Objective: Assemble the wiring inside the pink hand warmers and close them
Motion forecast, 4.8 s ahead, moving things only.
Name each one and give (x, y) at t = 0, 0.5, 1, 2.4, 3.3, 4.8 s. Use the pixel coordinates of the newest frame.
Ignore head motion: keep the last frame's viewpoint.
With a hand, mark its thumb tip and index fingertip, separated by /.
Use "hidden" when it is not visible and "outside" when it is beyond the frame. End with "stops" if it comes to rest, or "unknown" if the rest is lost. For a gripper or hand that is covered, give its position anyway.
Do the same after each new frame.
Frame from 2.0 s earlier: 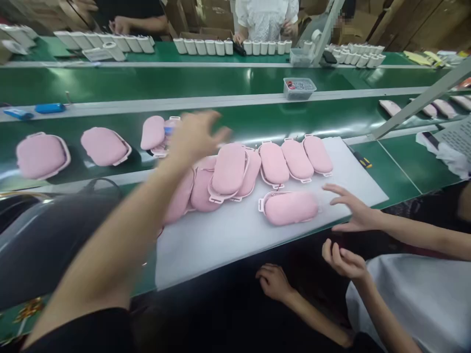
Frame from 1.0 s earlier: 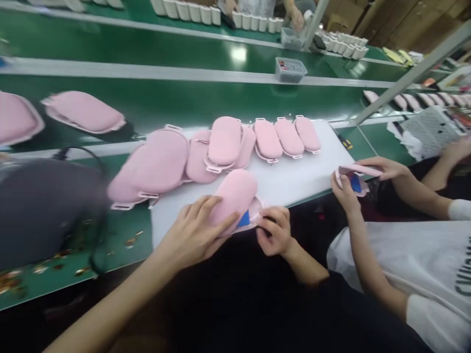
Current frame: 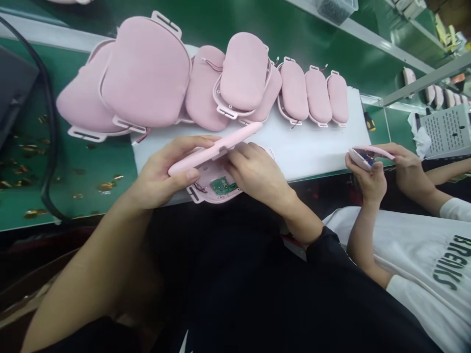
pink hand warmer: (217, 165) (208, 157) (201, 154) (202, 153) (199, 160) (206, 156)
left hand: (199, 169)/(210, 145) (197, 165)/(213, 140) (204, 168)/(227, 137) (210, 168)/(223, 138) (213, 172)/(223, 142) (219, 174)/(229, 141)
right hand: (229, 161)/(226, 163) (237, 157)/(233, 161) (225, 171)/(224, 178) (226, 168)/(224, 167) (210, 179)/(214, 179) (236, 177)/(230, 179)

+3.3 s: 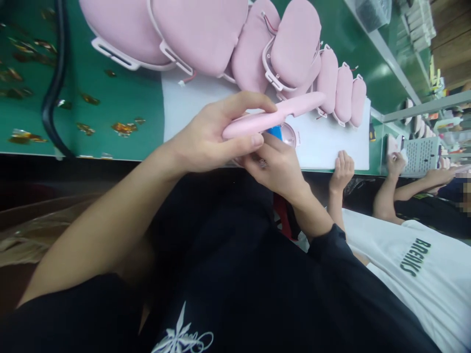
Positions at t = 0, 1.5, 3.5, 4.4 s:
pink hand warmer: (272, 120) (268, 120) (387, 159) (387, 159)
pink hand warmer: hidden hidden (240, 146) (232, 126)
left hand: (263, 140)/(276, 112) (263, 143)/(277, 112) (218, 158)/(261, 134) (256, 132)/(232, 107)
right hand: (241, 149)/(239, 151) (262, 154)/(251, 155) (289, 174)/(288, 159) (280, 132)/(275, 137)

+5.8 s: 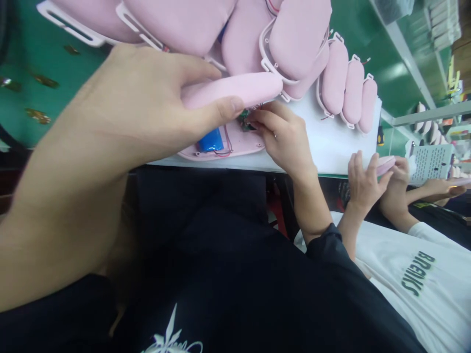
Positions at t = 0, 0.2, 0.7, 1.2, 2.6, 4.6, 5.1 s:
pink hand warmer: (228, 110) (222, 107) (213, 104) (211, 104) hidden (301, 139) (391, 175)
left hand: (243, 93)/(221, 91) (241, 81)/(220, 76) (234, 85)/(223, 79) (239, 85)/(224, 69) (221, 81)/(211, 64) (248, 159)/(249, 120) unknown
right hand: (254, 117)/(243, 119) (254, 116)/(245, 118) (254, 119)/(245, 115) (255, 114)/(251, 112) (212, 125)/(213, 135) unknown

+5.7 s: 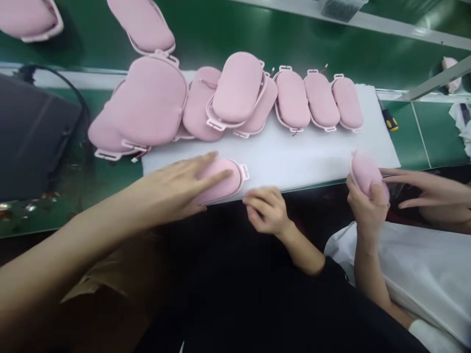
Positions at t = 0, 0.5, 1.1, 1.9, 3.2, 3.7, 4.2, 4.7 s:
pink hand warmer: (217, 179) (200, 172) (207, 170) (210, 167) (212, 162) (212, 163) (217, 158) (208, 162)
left hand: (198, 202)/(226, 181) (190, 197)/(200, 146) (206, 181)/(204, 147) (206, 182)/(203, 148) (200, 183)/(206, 144) (195, 184)/(204, 139) (199, 180)/(205, 143) (195, 177)/(207, 151)
right hand: (243, 214)/(237, 214) (230, 170)/(229, 160) (225, 161)/(224, 162) (218, 159)/(224, 158) (222, 157)/(219, 162) (223, 158)/(215, 164) (227, 160)/(217, 162) (209, 191)/(211, 180)

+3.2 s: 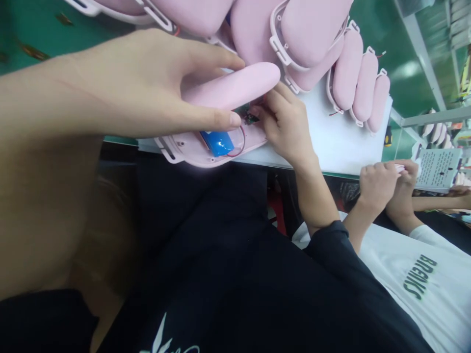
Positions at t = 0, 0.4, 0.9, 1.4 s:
pink hand warmer: (224, 108) (224, 109) (232, 102) (234, 104)
left hand: (246, 124)/(242, 77) (239, 123)/(242, 67) (246, 120)/(243, 73) (253, 112)/(248, 87)
right hand: (253, 105)/(244, 111) (255, 108)/(241, 111) (256, 112)/(243, 109) (237, 142)/(239, 129)

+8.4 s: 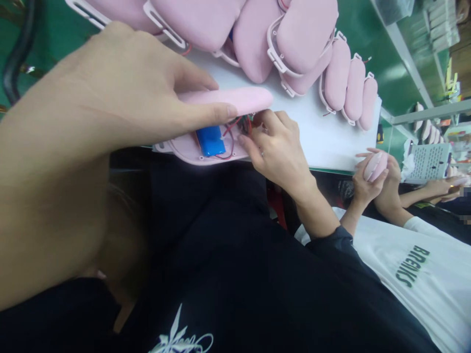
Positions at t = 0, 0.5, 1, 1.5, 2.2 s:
pink hand warmer: (221, 120) (231, 120) stops
right hand: (242, 139)/(246, 137) (240, 130)/(239, 139) (251, 124)/(245, 125) (248, 130)/(242, 129) (249, 124)/(243, 123)

